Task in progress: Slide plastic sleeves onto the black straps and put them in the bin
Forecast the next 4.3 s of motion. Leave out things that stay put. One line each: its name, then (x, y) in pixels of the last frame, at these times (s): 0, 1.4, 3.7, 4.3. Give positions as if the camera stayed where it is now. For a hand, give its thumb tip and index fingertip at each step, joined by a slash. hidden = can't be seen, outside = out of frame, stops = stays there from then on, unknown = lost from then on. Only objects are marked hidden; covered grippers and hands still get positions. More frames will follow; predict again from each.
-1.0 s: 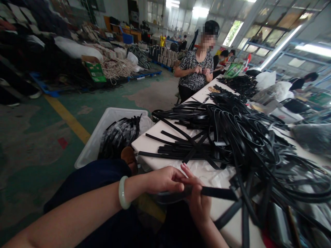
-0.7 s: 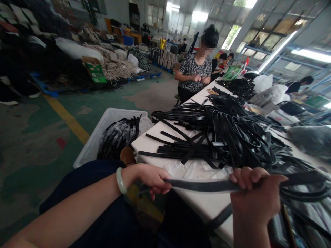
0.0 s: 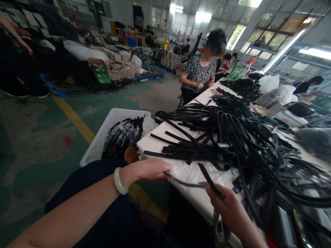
black strap: (199, 185) (125, 156) hidden hidden
clear plastic sleeve: (187, 184) (111, 158) hidden hidden
black strap: hidden hidden (207, 149) (226, 177)
clear plastic sleeve: hidden hidden (126, 189) (112, 186)
left hand: (169, 182)/(167, 179) (58, 186)/(49, 196) (167, 171)/(166, 170) (184, 186)/(183, 186)
right hand: (205, 189)/(200, 184) (161, 135)/(156, 145) (205, 160)/(197, 157) (202, 186)/(199, 187)

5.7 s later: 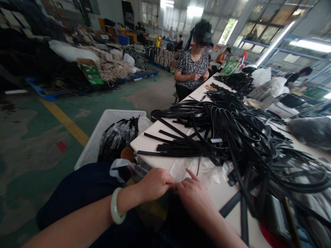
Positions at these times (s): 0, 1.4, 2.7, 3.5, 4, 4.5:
black strap: (199, 165) (203, 160) (199, 169) (231, 188) (214, 181) (226, 193)
clear plastic sleeve: (130, 167) (165, 191) (175, 185) (204, 187) (208, 177) (226, 193)
left hand: (169, 184)/(171, 189) (175, 193)/(170, 202) (173, 190)/(167, 202) (155, 198)/(150, 198) (164, 199)/(159, 205) (160, 189)/(156, 189)
right hand: (183, 187)/(185, 190) (185, 183)/(189, 187) (204, 187)/(193, 193) unknown

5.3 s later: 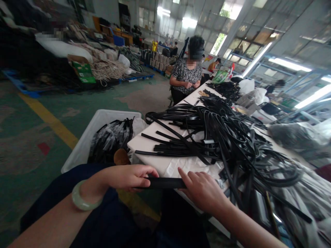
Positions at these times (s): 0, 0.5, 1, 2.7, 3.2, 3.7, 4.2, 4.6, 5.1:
black strap: (167, 183) (113, 154) (103, 132) hidden hidden hidden hidden hidden hidden
clear plastic sleeve: (173, 183) (105, 158) (100, 136) hidden hidden hidden hidden hidden hidden
black strap: hidden hidden hidden (169, 160) (169, 157) (181, 170) (180, 172) (175, 178) (190, 164)
clear plastic sleeve: hidden hidden hidden (69, 227) (129, 203) (115, 201) (116, 201) (110, 209) (101, 227)
left hand: (154, 185)/(158, 182) (33, 208)/(40, 209) (77, 144)/(77, 144) (129, 176)/(127, 177) (162, 176)/(157, 172) (158, 175)/(155, 173) (159, 176)/(156, 173) (164, 183)/(163, 182) (161, 182)/(158, 185)
right hand: (182, 187)/(180, 169) (129, 122)/(124, 129) (149, 136)/(148, 135) (167, 165)/(164, 156) (173, 160)/(170, 161) (186, 173)/(183, 174) (187, 174)/(184, 177) (173, 180)/(177, 183) (170, 185)/(175, 182)

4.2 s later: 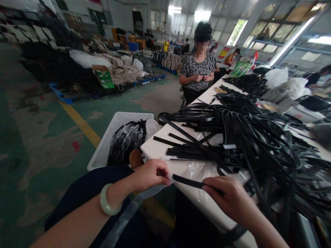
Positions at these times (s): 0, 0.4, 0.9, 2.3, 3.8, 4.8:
black strap: (197, 184) (191, 189) (208, 174) (193, 189) (216, 184) (235, 182)
clear plastic sleeve: (129, 211) (124, 219) (115, 235) (165, 195) (194, 187) (223, 177)
left hand: (173, 186)/(169, 182) (179, 195)/(178, 193) (176, 192)/(172, 194) (182, 191)/(176, 190) (183, 205)/(177, 207) (179, 190)/(177, 191)
right hand: (205, 188)/(202, 190) (189, 192)/(193, 196) (185, 196)/(190, 193) (198, 190)/(199, 193) (215, 219)/(200, 191) (205, 193)/(195, 179)

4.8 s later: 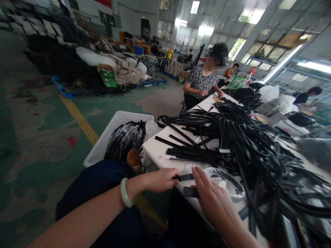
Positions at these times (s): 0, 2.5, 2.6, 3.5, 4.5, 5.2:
black strap: hidden hidden (219, 208) (204, 190) (202, 183) (193, 179)
clear plastic sleeve: hidden (201, 178) (203, 182) (192, 190) (185, 180) (176, 180)
left hand: (177, 183)/(176, 184) (192, 179)/(194, 183) (195, 186)/(194, 191) (185, 187)/(179, 184) (189, 180)/(185, 185) (179, 180)/(177, 185)

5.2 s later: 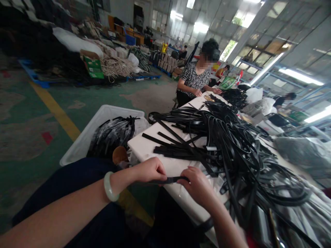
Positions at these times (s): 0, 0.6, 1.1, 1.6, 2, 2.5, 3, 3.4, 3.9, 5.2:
black strap: (178, 179) (181, 169) (191, 174) (189, 172) (201, 180) (213, 175) (186, 164) (163, 163) (97, 150) hidden
clear plastic sleeve: (160, 182) (160, 176) (150, 192) (176, 174) (197, 177) (211, 173) (184, 162) (163, 163) (90, 153) hidden
left hand: (164, 181)/(162, 187) (167, 176)/(165, 181) (171, 191)/(173, 189) (156, 195)/(147, 198) (159, 196)/(151, 199) (165, 177)/(168, 166) (163, 163)/(162, 160) (146, 157)/(146, 162) (40, 173)/(33, 186) outside/(163, 239)
right hand: (180, 179)/(183, 183) (197, 174)/(189, 181) (180, 171)/(167, 173) unknown

